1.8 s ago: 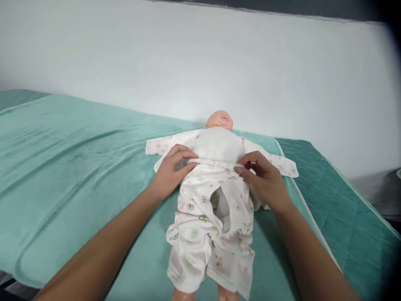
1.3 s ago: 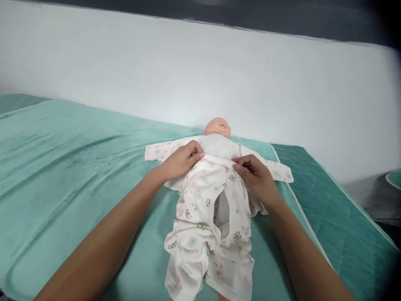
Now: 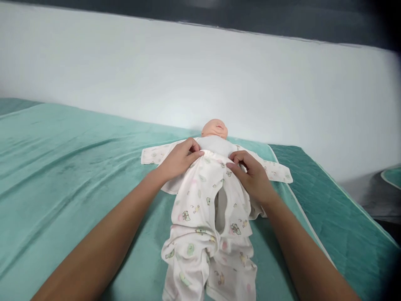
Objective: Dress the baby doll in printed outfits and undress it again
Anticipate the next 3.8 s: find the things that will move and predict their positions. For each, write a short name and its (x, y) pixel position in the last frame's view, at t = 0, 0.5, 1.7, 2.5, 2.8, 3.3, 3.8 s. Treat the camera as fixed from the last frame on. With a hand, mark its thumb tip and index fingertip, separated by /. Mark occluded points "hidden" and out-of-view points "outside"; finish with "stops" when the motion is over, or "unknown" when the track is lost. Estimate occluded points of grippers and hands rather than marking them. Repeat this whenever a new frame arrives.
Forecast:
white printed baby pants: (210, 222) (209, 212) (210, 210) (211, 206) (210, 205) (212, 208) (217, 205)
left hand: (203, 152)/(198, 154) (202, 143)/(196, 148) unknown
right hand: (231, 164)/(236, 168) (228, 146)/(233, 152) (227, 146)/(231, 153) (229, 144)/(223, 142) (237, 156)/(228, 148) (242, 168)/(241, 175) (243, 167)/(234, 165)

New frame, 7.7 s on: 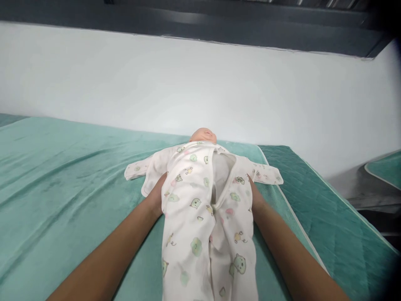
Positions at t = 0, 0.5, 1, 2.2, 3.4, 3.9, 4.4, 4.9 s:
right hand: (227, 177)/(223, 171) (226, 177)/(222, 169) (229, 173)/(221, 171) (229, 173)/(229, 173) (227, 174)/(223, 171) (239, 163)/(237, 162) (221, 160)/(221, 161) (216, 162)/(221, 164)

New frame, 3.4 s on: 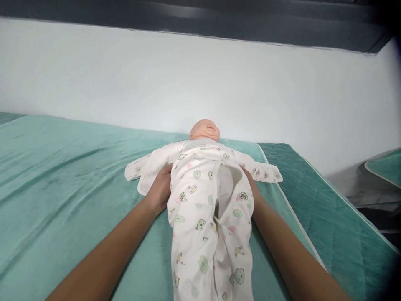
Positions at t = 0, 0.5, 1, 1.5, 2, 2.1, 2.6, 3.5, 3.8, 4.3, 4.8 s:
white printed baby pants: (211, 219) (210, 219) (209, 215) (209, 216) (214, 208) (213, 209) (209, 215) (208, 205) (206, 215) (208, 206) (208, 211)
left hand: (187, 173)/(189, 165) (177, 163)/(177, 160) (182, 160)/(185, 161) (183, 159)/(182, 159) (183, 146)/(182, 147) (184, 147)/(186, 146) (182, 157)/(189, 148) (163, 187)/(170, 181) stops
right hand: (225, 171)/(222, 169) (238, 160)/(236, 159) (220, 157)/(220, 158) (214, 160)/(220, 162) (211, 145)/(216, 151) (211, 145)/(216, 150) (226, 155)/(218, 151) outside outside outside outside

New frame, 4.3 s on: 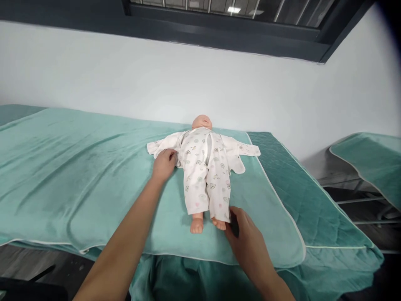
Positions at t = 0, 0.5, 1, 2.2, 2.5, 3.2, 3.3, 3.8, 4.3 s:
left hand: (174, 156)/(177, 154) (173, 156)/(177, 154) (173, 156)/(177, 155) (178, 229)/(182, 228) (177, 233)/(182, 231) (187, 169)/(190, 165) (191, 167)/(194, 162) (187, 167)/(190, 165) (184, 168)/(189, 168)
right hand: (225, 221)/(226, 212) (231, 230)/(230, 214) (222, 226)/(217, 226) (209, 223)/(203, 223) (209, 231)/(202, 230) (221, 176)/(217, 171) (221, 174)/(218, 167) (222, 171)/(219, 172) (221, 174)/(216, 174)

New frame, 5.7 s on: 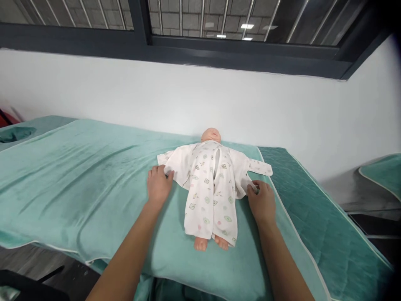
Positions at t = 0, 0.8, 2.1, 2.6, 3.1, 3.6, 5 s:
white printed baby shirt: (212, 166) (210, 161) (212, 157) (212, 159) stops
left hand: (172, 172)/(167, 168) (167, 171)/(165, 173) (211, 133)/(212, 136) (212, 136)/(213, 138) (212, 137)/(213, 139) (213, 139)/(212, 139) (207, 138)/(212, 139)
right hand: (249, 185)/(251, 182) (217, 179)/(217, 181) (218, 136)/(216, 141) (216, 138)/(214, 139) (217, 139)/(214, 139) (214, 141)/(213, 142) (221, 141)/(218, 141)

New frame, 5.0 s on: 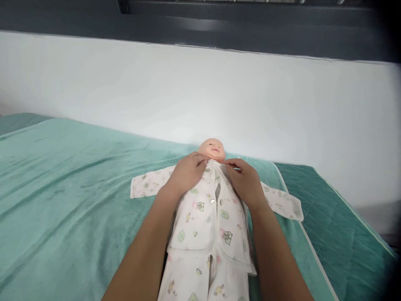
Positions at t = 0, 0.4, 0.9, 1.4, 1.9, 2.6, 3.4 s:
left hand: (206, 160)/(214, 161) (207, 161)/(213, 161) (212, 185)/(216, 182) (215, 180)/(216, 182) (217, 179)/(221, 182) (216, 184)/(219, 183) (203, 185)/(215, 186)
right hand: (228, 166)/(223, 164) (224, 167)/(220, 162) (221, 192)/(224, 188) (231, 185)/(227, 185) (225, 184)/(222, 184) (217, 189)/(220, 182) (220, 196)/(222, 181)

